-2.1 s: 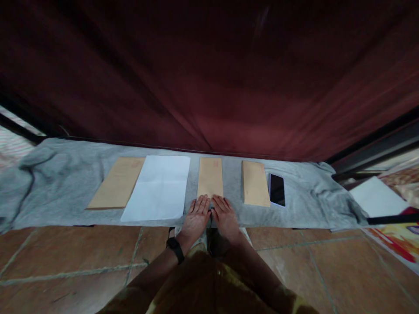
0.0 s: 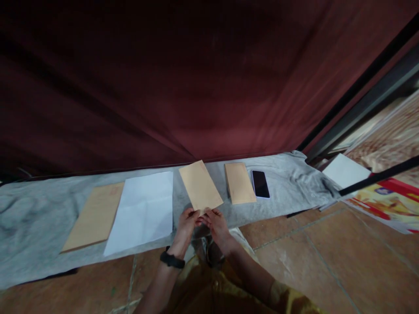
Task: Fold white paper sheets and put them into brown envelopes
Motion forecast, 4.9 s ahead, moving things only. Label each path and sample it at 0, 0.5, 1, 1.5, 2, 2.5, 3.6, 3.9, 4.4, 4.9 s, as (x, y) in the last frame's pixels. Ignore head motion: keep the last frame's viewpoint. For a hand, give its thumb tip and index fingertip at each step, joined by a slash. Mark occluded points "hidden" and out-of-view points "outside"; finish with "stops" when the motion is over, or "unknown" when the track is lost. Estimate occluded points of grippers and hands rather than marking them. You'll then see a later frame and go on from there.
left hand: (203, 209)/(199, 213) (195, 210)/(193, 211) (193, 213)/(192, 208) (201, 224)/(201, 213) (203, 223)/(205, 213) (203, 226)/(200, 214) (204, 229)/(202, 215) (207, 229)/(204, 213) (209, 231)/(203, 213) (194, 215)/(194, 208)
right hand: (206, 209)/(205, 213) (210, 216)/(205, 211) (206, 221)/(202, 211) (209, 219)/(206, 209) (208, 214)/(203, 206) (211, 211)/(206, 204) (213, 209)/(206, 200) (210, 215)/(202, 207) (213, 221)/(209, 211) (214, 219)/(209, 209)

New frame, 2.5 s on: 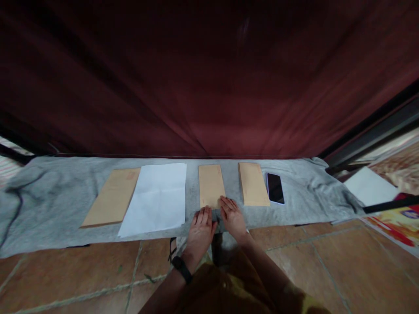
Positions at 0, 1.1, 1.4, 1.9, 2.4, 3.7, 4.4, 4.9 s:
brown envelope: (212, 186) (212, 185) (212, 185) (212, 186) (213, 186) (244, 180) (256, 182) (253, 182)
left hand: (213, 221)/(212, 210) (214, 225)/(213, 211) (218, 225)/(215, 209) (219, 228)/(215, 209) (206, 209)/(206, 203) (238, 203)/(233, 199) (249, 197)/(244, 190) (247, 199)/(245, 194)
right hand: (223, 209)/(218, 200) (225, 207)/(218, 197) (221, 212)/(214, 203) (224, 219)/(220, 208) (225, 216)/(220, 206) (259, 197)/(255, 198) (270, 199)/(268, 196) (270, 200)/(267, 199)

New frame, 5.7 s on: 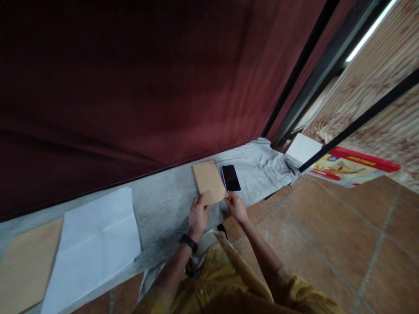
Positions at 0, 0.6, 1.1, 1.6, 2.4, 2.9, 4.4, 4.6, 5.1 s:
white paper sheet: (95, 242) (95, 242) (95, 242) (95, 242) (95, 242) (97, 245) (125, 226) (138, 219) (160, 219)
left hand: (207, 206)/(206, 195) (208, 206)/(207, 200) (207, 207)/(207, 201) (201, 215)/(200, 205) (169, 239)/(173, 225) (150, 249)/(141, 236) (153, 250)/(145, 235) (150, 259)/(142, 241) (123, 238)/(118, 229)
right hand: (226, 198)/(225, 194) (227, 199)/(225, 194) (226, 198)/(225, 192) (228, 200)/(232, 191) (190, 222)/(185, 221) (153, 223)/(149, 222) (145, 209)/(143, 213) (160, 205)/(158, 209) (178, 204)/(178, 206)

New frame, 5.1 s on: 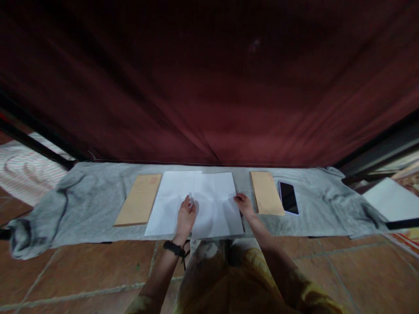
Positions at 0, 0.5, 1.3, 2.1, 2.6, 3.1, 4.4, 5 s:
white paper sheet: (217, 203) (218, 203) (227, 207) (225, 202) (225, 200) (224, 200) (226, 198) (230, 178)
left hand: (193, 205)/(190, 197) (199, 198)/(199, 196) (200, 209)/(200, 200) (208, 211)/(212, 199) (216, 212)/(220, 201) (217, 211)/(216, 200) (213, 225)/(220, 219) (211, 188)/(206, 185)
right hand: (235, 198)/(233, 200) (236, 198)/(235, 200) (243, 202)/(243, 204) (243, 200)/(243, 191) (230, 208)/(226, 199) (234, 209)/(232, 200) (248, 231)/(240, 216) (258, 180)/(254, 183)

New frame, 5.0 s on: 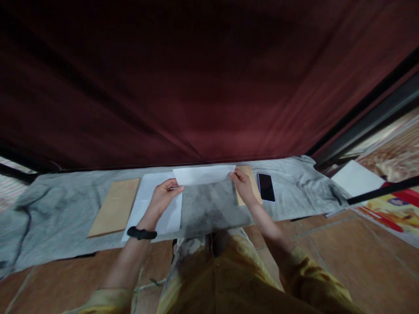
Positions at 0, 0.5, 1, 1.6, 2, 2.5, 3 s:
white paper sheet: (204, 175) (207, 206) (207, 193) (205, 183) (208, 199) stops
left hand: (185, 188)/(182, 185) (188, 221)/(197, 214) (189, 204)/(189, 212) (182, 175)/(183, 175) (194, 199)/(190, 192) (192, 202)/(188, 191) (190, 231)/(197, 221)
right hand: (230, 174)/(228, 178) (228, 219)/(223, 212) (228, 197)/(227, 201) (230, 180)/(228, 181) (226, 195)/(226, 194) (230, 209)/(226, 199) (230, 228)/(220, 218)

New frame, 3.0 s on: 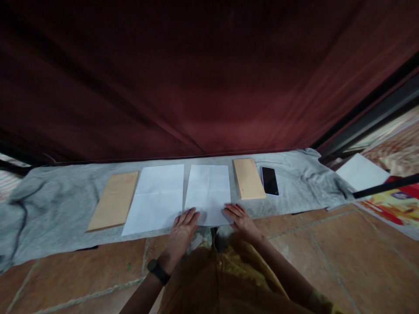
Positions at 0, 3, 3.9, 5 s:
stack of brown envelopes: (114, 201) (125, 202) stops
left hand: (191, 225)/(199, 215) (127, 214)/(118, 208) (192, 221)/(197, 217) (185, 207)/(185, 210)
right hand: (233, 222)/(222, 212) (234, 220)/(220, 212) (229, 215)/(224, 212) (224, 195)/(224, 200)

